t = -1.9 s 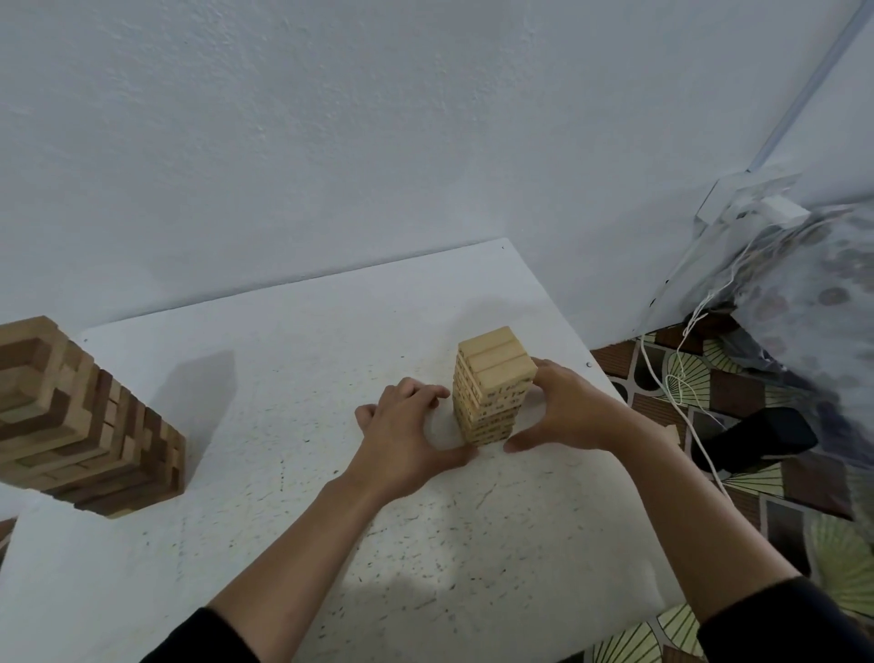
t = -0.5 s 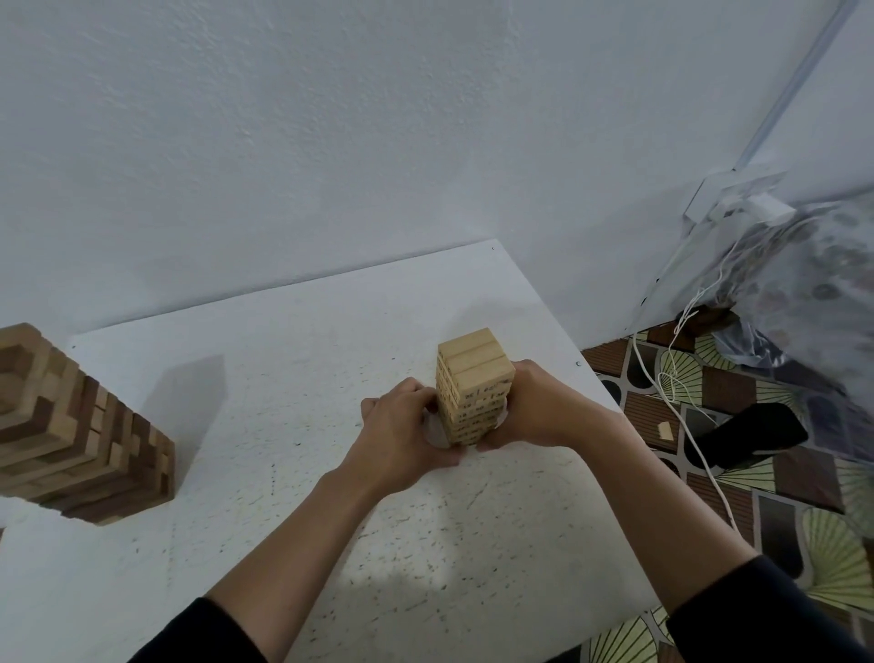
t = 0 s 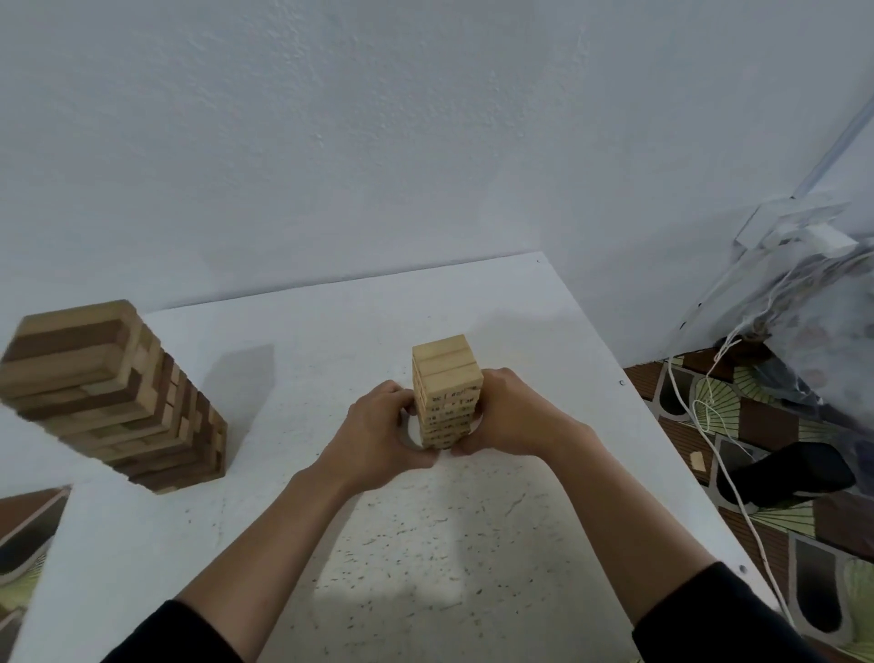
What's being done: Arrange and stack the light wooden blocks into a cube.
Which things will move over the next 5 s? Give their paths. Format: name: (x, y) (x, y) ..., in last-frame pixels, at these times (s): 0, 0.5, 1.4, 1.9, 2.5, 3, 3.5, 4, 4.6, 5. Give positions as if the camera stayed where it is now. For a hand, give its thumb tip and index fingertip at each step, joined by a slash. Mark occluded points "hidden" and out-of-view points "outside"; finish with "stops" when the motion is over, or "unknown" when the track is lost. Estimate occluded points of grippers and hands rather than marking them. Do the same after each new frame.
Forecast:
small light wooden block tower: (445, 391) (354, 394) (313, 395) (313, 395) (310, 396) (313, 395) (317, 394) (313, 395) stops
left hand: (441, 453)/(437, 410) (357, 455)/(355, 412) (296, 459)/(283, 401) (271, 419)/(260, 369) (260, 403)/(276, 359) (283, 415)/(259, 359) (284, 421)/(264, 361) (281, 420)/(270, 362) (276, 435)/(263, 369) (276, 433)/(267, 367)
right hand: (455, 453)/(447, 411) (371, 455)/(367, 419) (343, 463)/(340, 391) (331, 370)/(330, 337) (327, 378)/(318, 343) (337, 372)/(331, 337) (337, 328)/(311, 320) (311, 343)/(296, 330) (334, 380)/(329, 343) (324, 385)/(320, 347)

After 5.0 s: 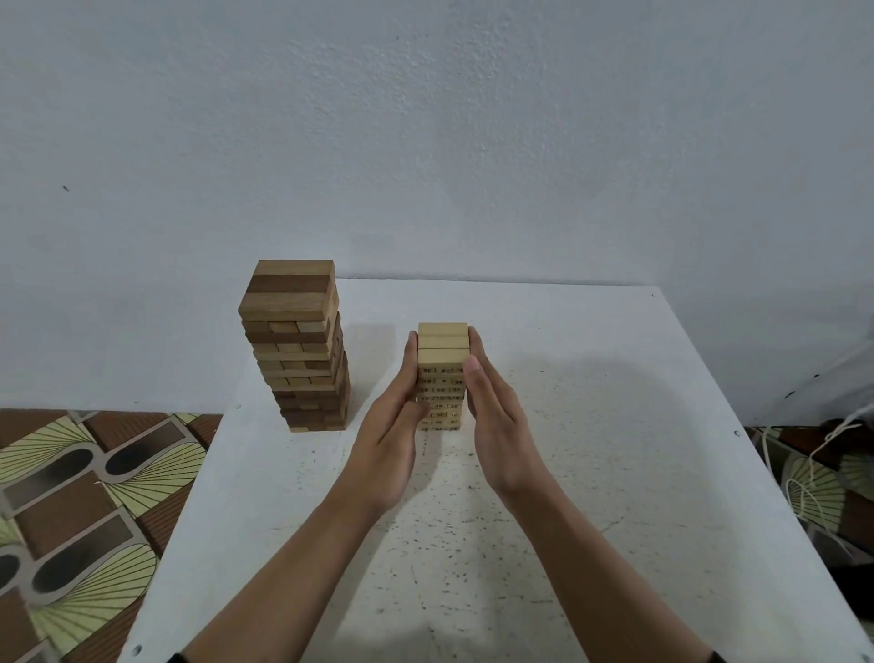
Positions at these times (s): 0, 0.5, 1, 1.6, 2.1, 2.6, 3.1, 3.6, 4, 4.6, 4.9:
left hand: (415, 399)/(417, 341) (416, 394)/(416, 339) (417, 379)/(418, 335) (394, 419)/(398, 382) (405, 429)/(395, 389) (424, 426)/(427, 382) (419, 431)/(426, 382) (421, 437)/(428, 384) (422, 435)/(427, 383) (367, 467)/(389, 455) (274, 454)/(298, 450)
right hand: (469, 366)/(463, 332) (470, 366)/(465, 330) (470, 363)/(464, 332) (520, 394)/(498, 410) (505, 395)/(487, 388) (482, 394)/(464, 376) (463, 396)/(441, 380) (462, 396)/(443, 379) (463, 396)/(446, 378) (404, 455)/(387, 468) (353, 436)/(358, 408)

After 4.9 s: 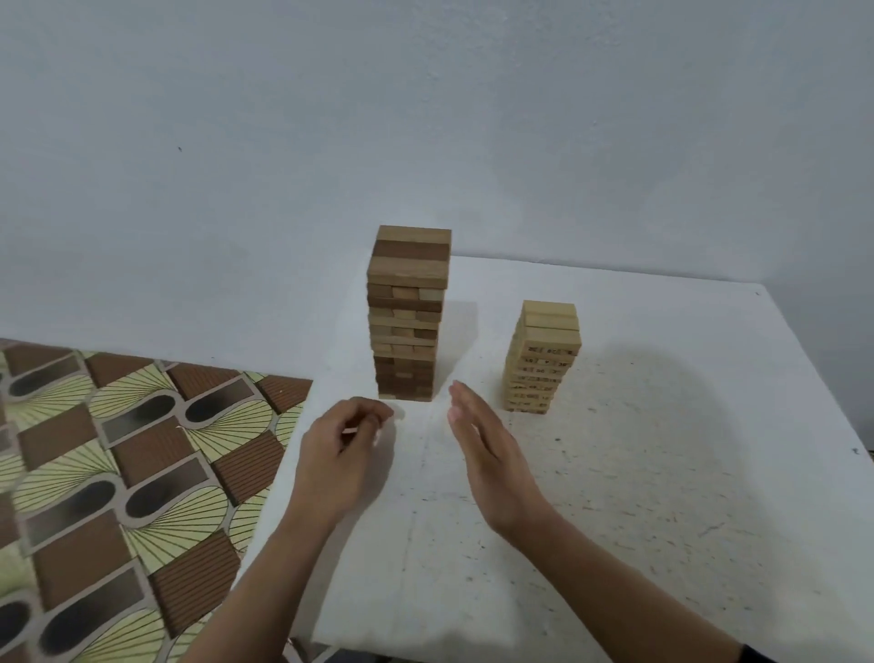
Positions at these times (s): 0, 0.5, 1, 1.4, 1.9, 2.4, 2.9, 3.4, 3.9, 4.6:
tall dark and light brown block tower: (407, 313) (410, 313) (411, 312) (414, 312) (415, 313) (426, 315) (443, 321) stops
left hand: (367, 417)/(392, 416) (357, 318)/(398, 310) (378, 321)/(420, 319) (376, 319)/(419, 316) (377, 320)/(424, 315) (387, 323)/(434, 320) (403, 329)/(444, 331) (408, 334)/(450, 333) (397, 292)/(422, 290) (385, 243)/(419, 230)
right hand: (451, 408)/(450, 381) (455, 324)/(445, 318) (449, 320)/(407, 315) (446, 322)/(407, 314) (448, 319)/(411, 311) (457, 324)/(420, 316) (475, 326)/(437, 322) (480, 328)/(439, 324) (486, 316)/(447, 311) (509, 262)/(480, 244)

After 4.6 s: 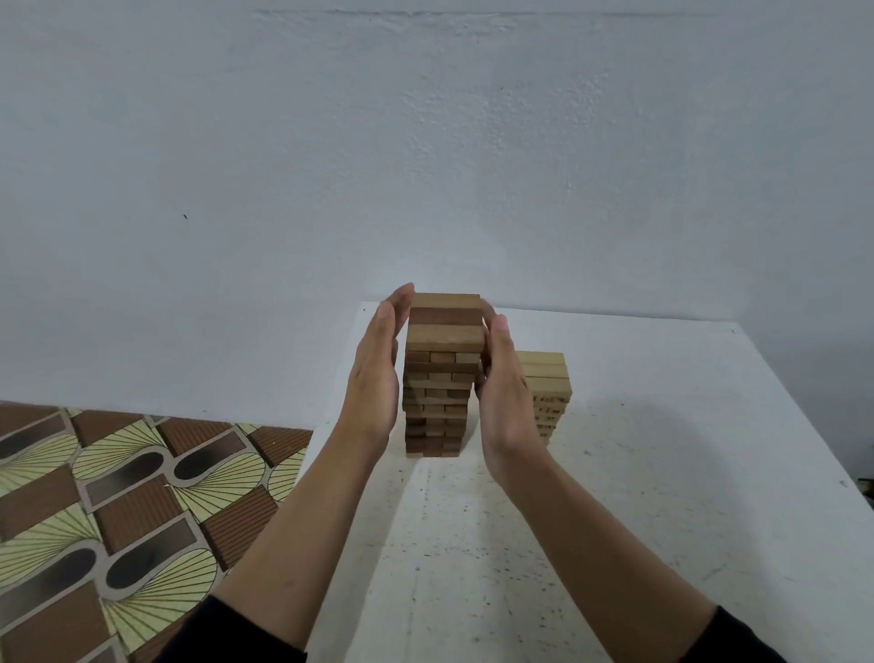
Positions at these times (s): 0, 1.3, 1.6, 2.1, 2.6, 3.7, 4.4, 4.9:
left hand: (384, 304)/(415, 289) (389, 311)/(432, 303) (387, 309)/(429, 297) (387, 346)/(413, 330) (374, 323)/(395, 301) (425, 346)/(408, 295) (434, 417)/(394, 350) (453, 410)/(412, 352)
right hand: (500, 318)/(472, 299) (487, 317)/(444, 312) (494, 319)/(447, 309) (494, 323)/(448, 316) (506, 326)/(480, 303) (482, 325)/(473, 295) (496, 354)/(469, 331) (486, 366)/(448, 344)

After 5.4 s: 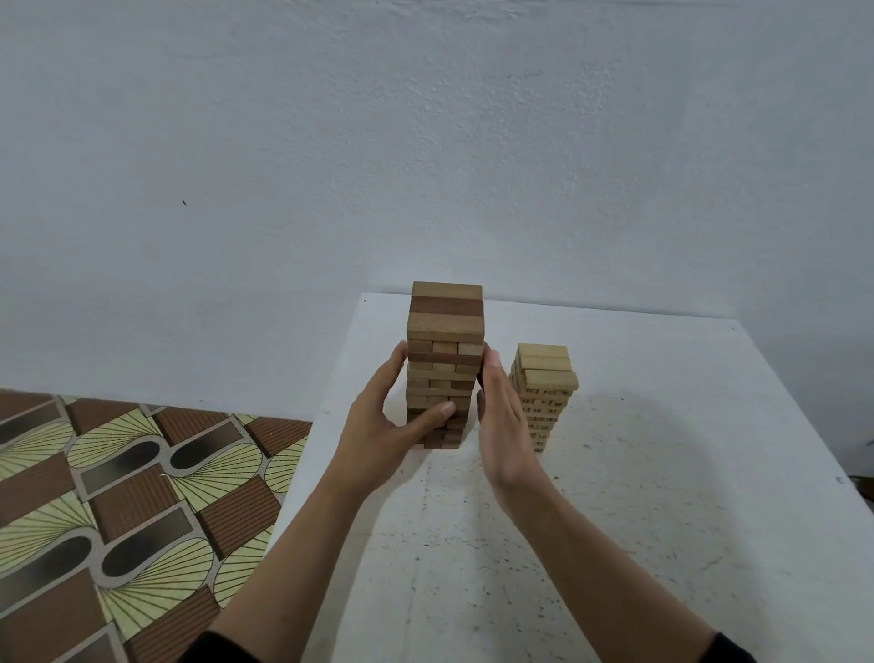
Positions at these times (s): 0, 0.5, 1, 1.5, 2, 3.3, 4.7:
left hand: (450, 399)/(415, 345) (394, 412)/(388, 392) (481, 490)/(497, 483) (545, 426)/(510, 371) (525, 402)/(505, 355) (512, 444)/(501, 393) (521, 428)/(515, 373)
right hand: (494, 357)/(454, 335) (495, 411)/(481, 378) (555, 480)/(537, 499) (596, 399)/(586, 368) (578, 397)/(571, 360) (593, 416)/(577, 390) (582, 391)/(555, 358)

